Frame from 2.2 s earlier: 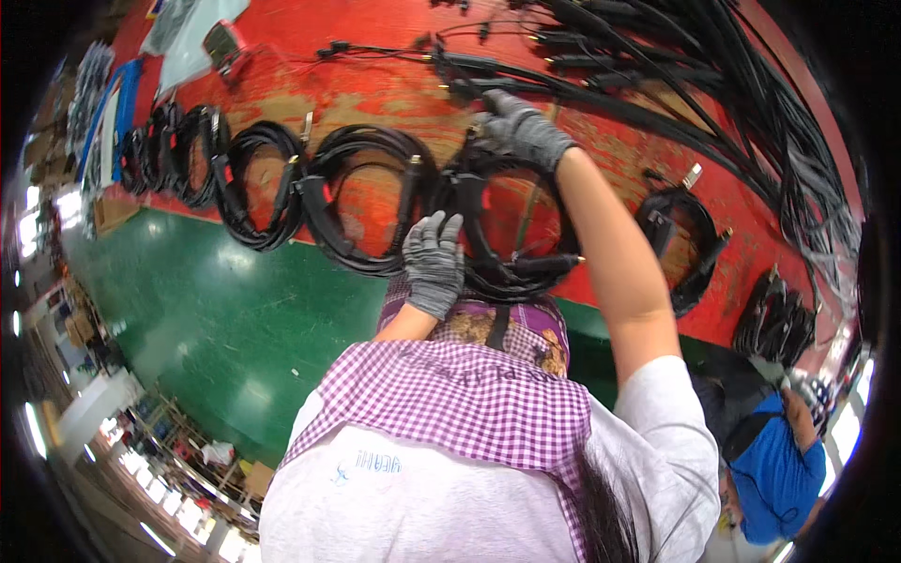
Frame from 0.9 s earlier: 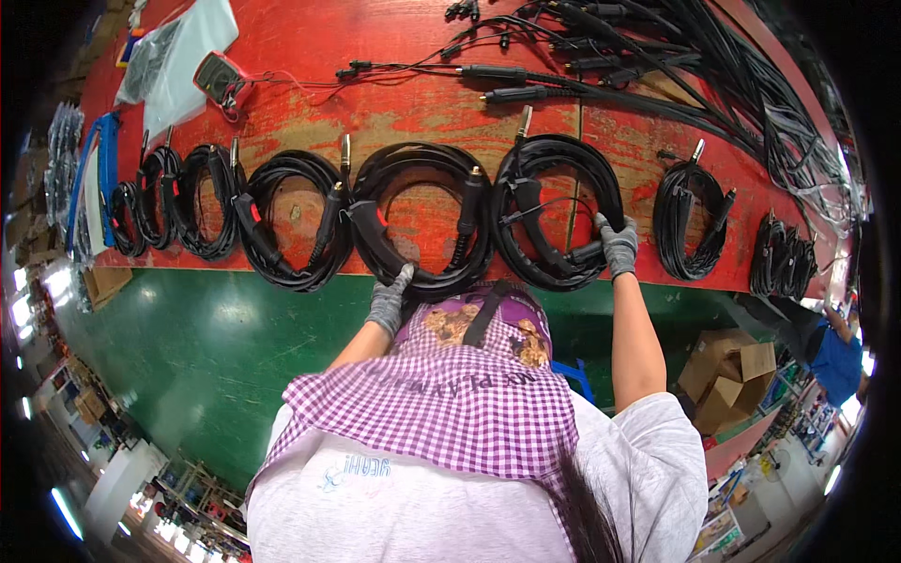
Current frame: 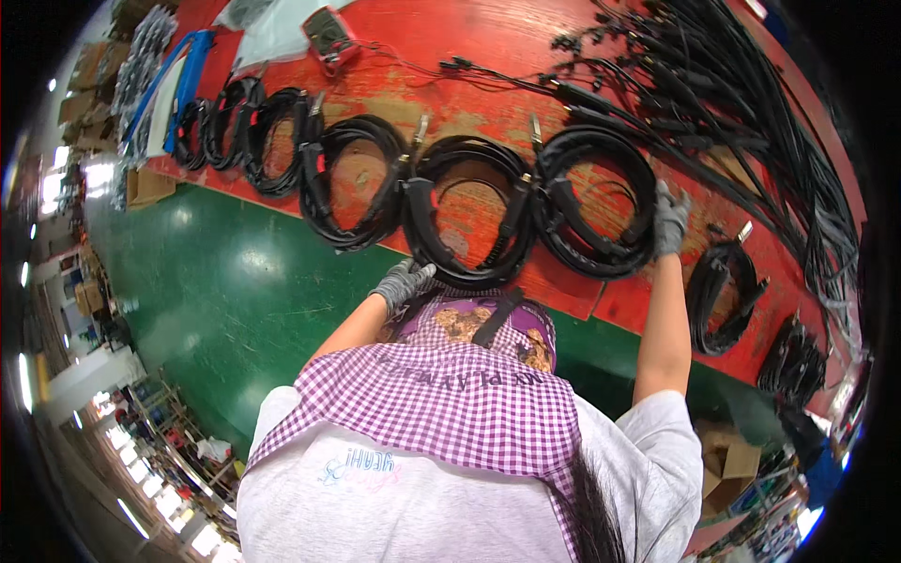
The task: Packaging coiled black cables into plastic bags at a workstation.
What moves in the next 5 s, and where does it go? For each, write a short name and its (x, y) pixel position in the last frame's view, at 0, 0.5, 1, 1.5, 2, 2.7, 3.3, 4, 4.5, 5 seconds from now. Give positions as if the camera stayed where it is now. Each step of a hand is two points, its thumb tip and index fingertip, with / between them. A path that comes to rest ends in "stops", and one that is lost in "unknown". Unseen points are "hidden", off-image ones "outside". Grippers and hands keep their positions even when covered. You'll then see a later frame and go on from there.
coiled black torch cable: (191, 134) (191, 134) (191, 134) (191, 134) (191, 134) (199, 134) (208, 147) (208, 154) stops
coiled black torch cable: (232, 122) (232, 122) (232, 122) (232, 122) (232, 122) (252, 122) (272, 132) (243, 126) stops
clear plastic bag: hidden hidden hidden hidden hidden hidden hidden (298, 24) (240, 50) (184, 69)
left hand: (426, 267)/(423, 265) (325, 268)/(325, 253) (219, 222)/(214, 212) (182, 163)/(169, 160) (187, 142)/(176, 128) (194, 123)/(181, 111) (205, 120)/(212, 103) (203, 132)/(207, 114) (193, 113)/(195, 97) (187, 82)/(181, 71)
right hand: (653, 182)/(675, 187) (362, 243)/(363, 233) (244, 203)/(242, 183) (226, 178)/(228, 151) (189, 174)/(190, 154) (231, 170)/(243, 146) (252, 188)/(260, 163) (302, 31)/(310, 27) (231, 35)/(246, 34) (177, 55)/(184, 50)

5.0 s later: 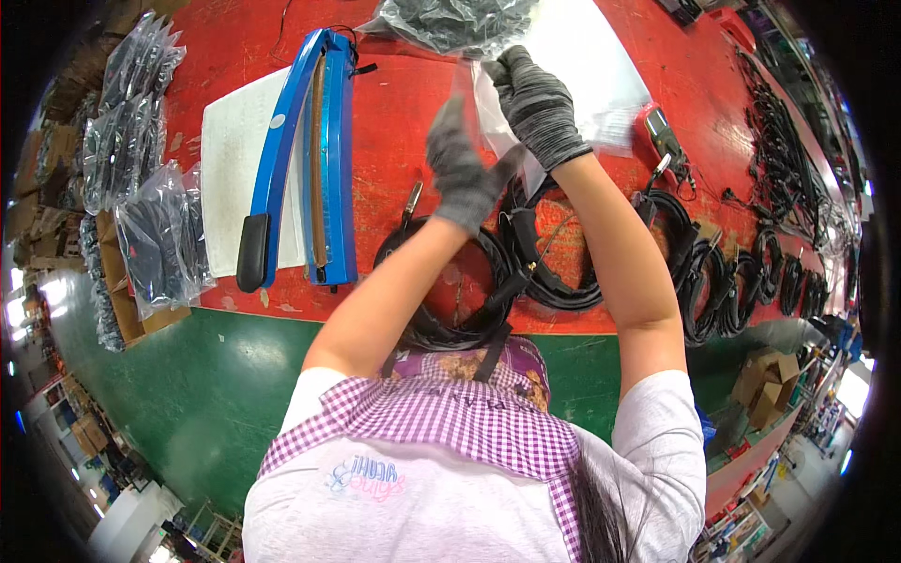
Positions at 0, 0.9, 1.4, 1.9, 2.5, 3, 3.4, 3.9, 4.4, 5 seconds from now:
clear plastic bag: (542, 120) (566, 205) (545, 170) (460, 97) (417, 142) (421, 157) (419, 146) (413, 138) (452, 179) (433, 189)
left hand: (506, 145)/(466, 110) (515, 167)/(538, 148) (434, 129)/(433, 128) (326, 90)/(309, 73) (363, 225)/(362, 188) (375, 243)/(378, 236) (373, 221)/(372, 210) (382, 194)/(377, 193) (366, 234)/(361, 239) (359, 247)/(358, 251)
right hand: (490, 70)/(505, 66) (645, 214)/(654, 200) (642, 229)/(642, 207) (559, 164)/(575, 139) (498, 202)/(482, 179) (504, 231)/(491, 225) (490, 206)/(493, 194) (481, 173)/(490, 163) (526, 256)/(521, 252) (523, 238)/(513, 241)

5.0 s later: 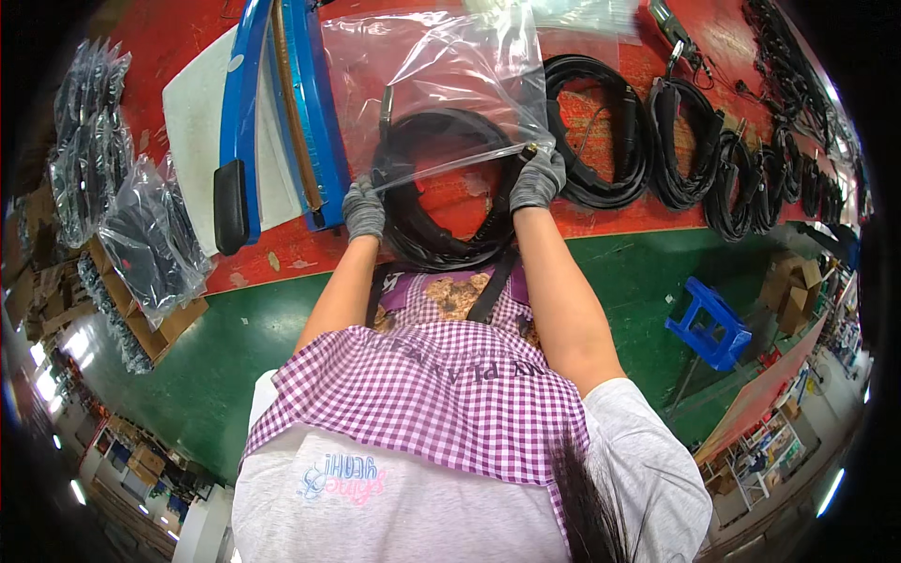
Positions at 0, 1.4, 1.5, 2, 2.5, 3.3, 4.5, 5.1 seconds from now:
coiled black torch cable: (449, 190) (457, 187) (459, 183) (464, 196) (456, 186) (450, 154) (428, 146) (473, 57)
clear plastic bag: (436, 99) (447, 98) (444, 97) (466, 111) (442, 131) (433, 128) (428, 144) (477, 46)
left hand: (365, 177)/(364, 183) (372, 180)/(369, 185) (368, 178)/(366, 185) (381, 177)/(376, 183) (379, 223)/(372, 228) (400, 241)/(394, 235) (404, 253)/(397, 246) (220, 7)/(253, 28)
right hand: (546, 137)/(535, 142) (540, 175)/(544, 182) (541, 171)/(539, 176) (549, 197)/(551, 198) (553, 235)/(559, 238) (491, 237)/(483, 211) (489, 202)/(492, 181) outside

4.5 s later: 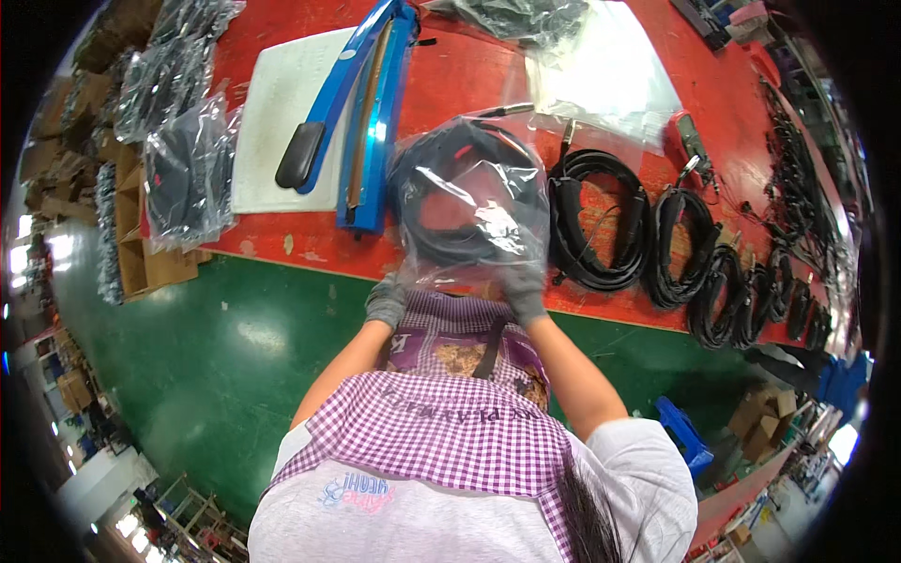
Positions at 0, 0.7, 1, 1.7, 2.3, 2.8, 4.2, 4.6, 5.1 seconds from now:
coiled black torch cable: (467, 194) (516, 144) outside (517, 19) stops
coiled black torch cable: (600, 220) (600, 220) (600, 220) (608, 222) (557, 232) (531, 227) stops
clear plastic bag: (467, 194) (557, 95) outside (521, 24) stops
clear plastic bag: hidden hidden hidden hidden hidden (590, 114) (591, 102) (556, 124) (556, 147)
left hand: (412, 281)/(406, 274) outside/(406, 28) outside (557, 283)/(540, 279) (513, 181)/(509, 174) (549, 206)/(548, 172) (520, 66)/(518, 63) (477, 102)/(487, 86) (467, 165)/(471, 151)
right hand: (504, 255)/(512, 239) (652, 101)/(651, 98) outside (629, 212)/(644, 198) (590, 211)/(606, 211) (588, 167)/(596, 166) (658, 140)/(657, 136) (599, 180)/(609, 160) (593, 227)/(598, 219)

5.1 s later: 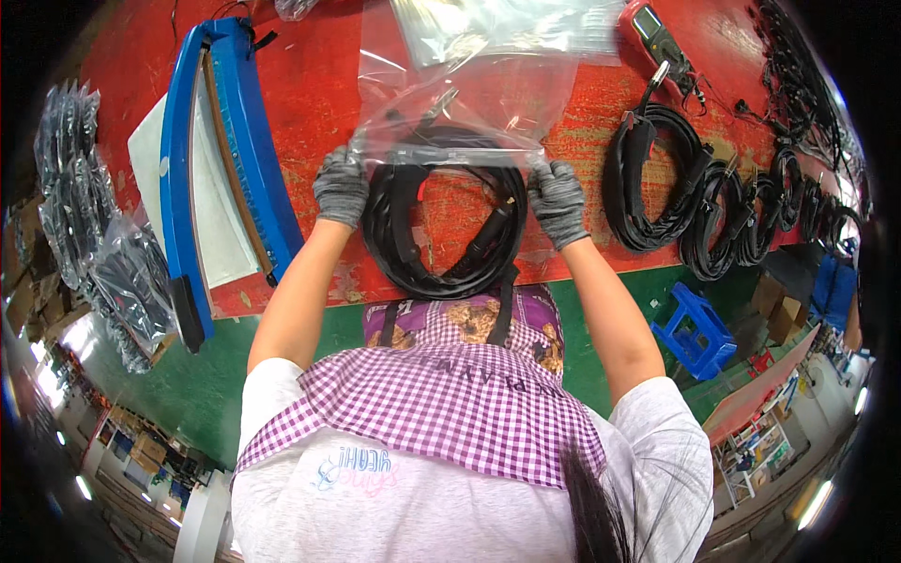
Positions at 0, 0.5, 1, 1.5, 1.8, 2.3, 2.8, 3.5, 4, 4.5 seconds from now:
coiled black torch cable: (445, 214) (445, 214) (445, 214) (460, 220) (462, 207) (463, 170) (452, 184) (331, 56) (346, 63) (346, 63)
coiled black torch cable: (655, 176) (655, 176) (655, 176) (655, 176) (655, 176) (655, 176) (655, 176) (655, 176) (655, 175) (628, 180)
clear plastic bag: (462, 87) (440, 110) (443, 128) (450, 141) (447, 150) (457, 189) (457, 185) (333, 63) (359, 77) (359, 77)
left hand: (360, 161)/(358, 142) (351, 199)/(342, 204) (348, 208)/(358, 210) (370, 219)/(357, 218) (372, 231)/(365, 237) (422, 284)/(409, 285) (402, 262)/(371, 230) (289, 155)/(276, 113) (323, 215)/(312, 206) (626, 98)/(614, 59)
right hand: (534, 177)/(538, 166) (528, 187)/(531, 193) (534, 202)/(524, 210) (505, 283)/(492, 264) (494, 268)/(490, 259) (424, 223)/(429, 196) (546, 237)/(575, 225) (388, 87)/(395, 73) (629, 162)/(640, 156) (648, 149)/(665, 129)

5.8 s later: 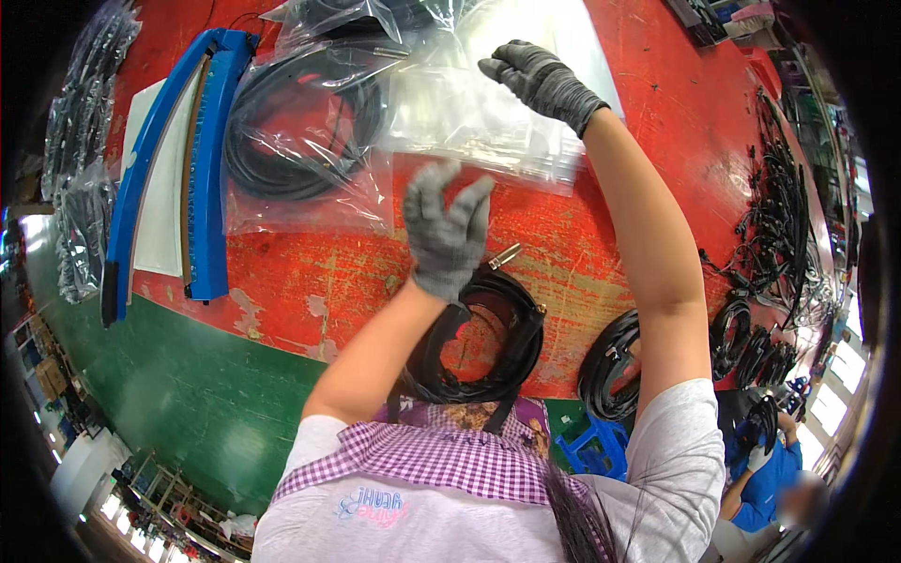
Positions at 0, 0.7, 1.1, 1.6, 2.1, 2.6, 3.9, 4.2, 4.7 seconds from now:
clear plastic bag: (486, 106) (529, 113) (517, 136) (498, 180) (507, 215) (516, 163) (478, 240) (473, 240) (463, 260)
left hand: (489, 204)/(488, 185) (438, 164)/(450, 156) (420, 174)/(428, 153) (401, 191)/(413, 157) (404, 288)/(418, 258) (477, 210)/(475, 192) (387, 309)/(374, 309) (395, 303)/(380, 301) (389, 341)/(385, 332)
right hand: (490, 66)/(499, 64) (612, 151)/(611, 130) (612, 202)/(600, 179) (562, 260)/(571, 238) (552, 330)/(555, 308) (552, 214)/(556, 217) (550, 346)/(557, 333) (493, 387)/(473, 369) (447, 376)/(454, 348)

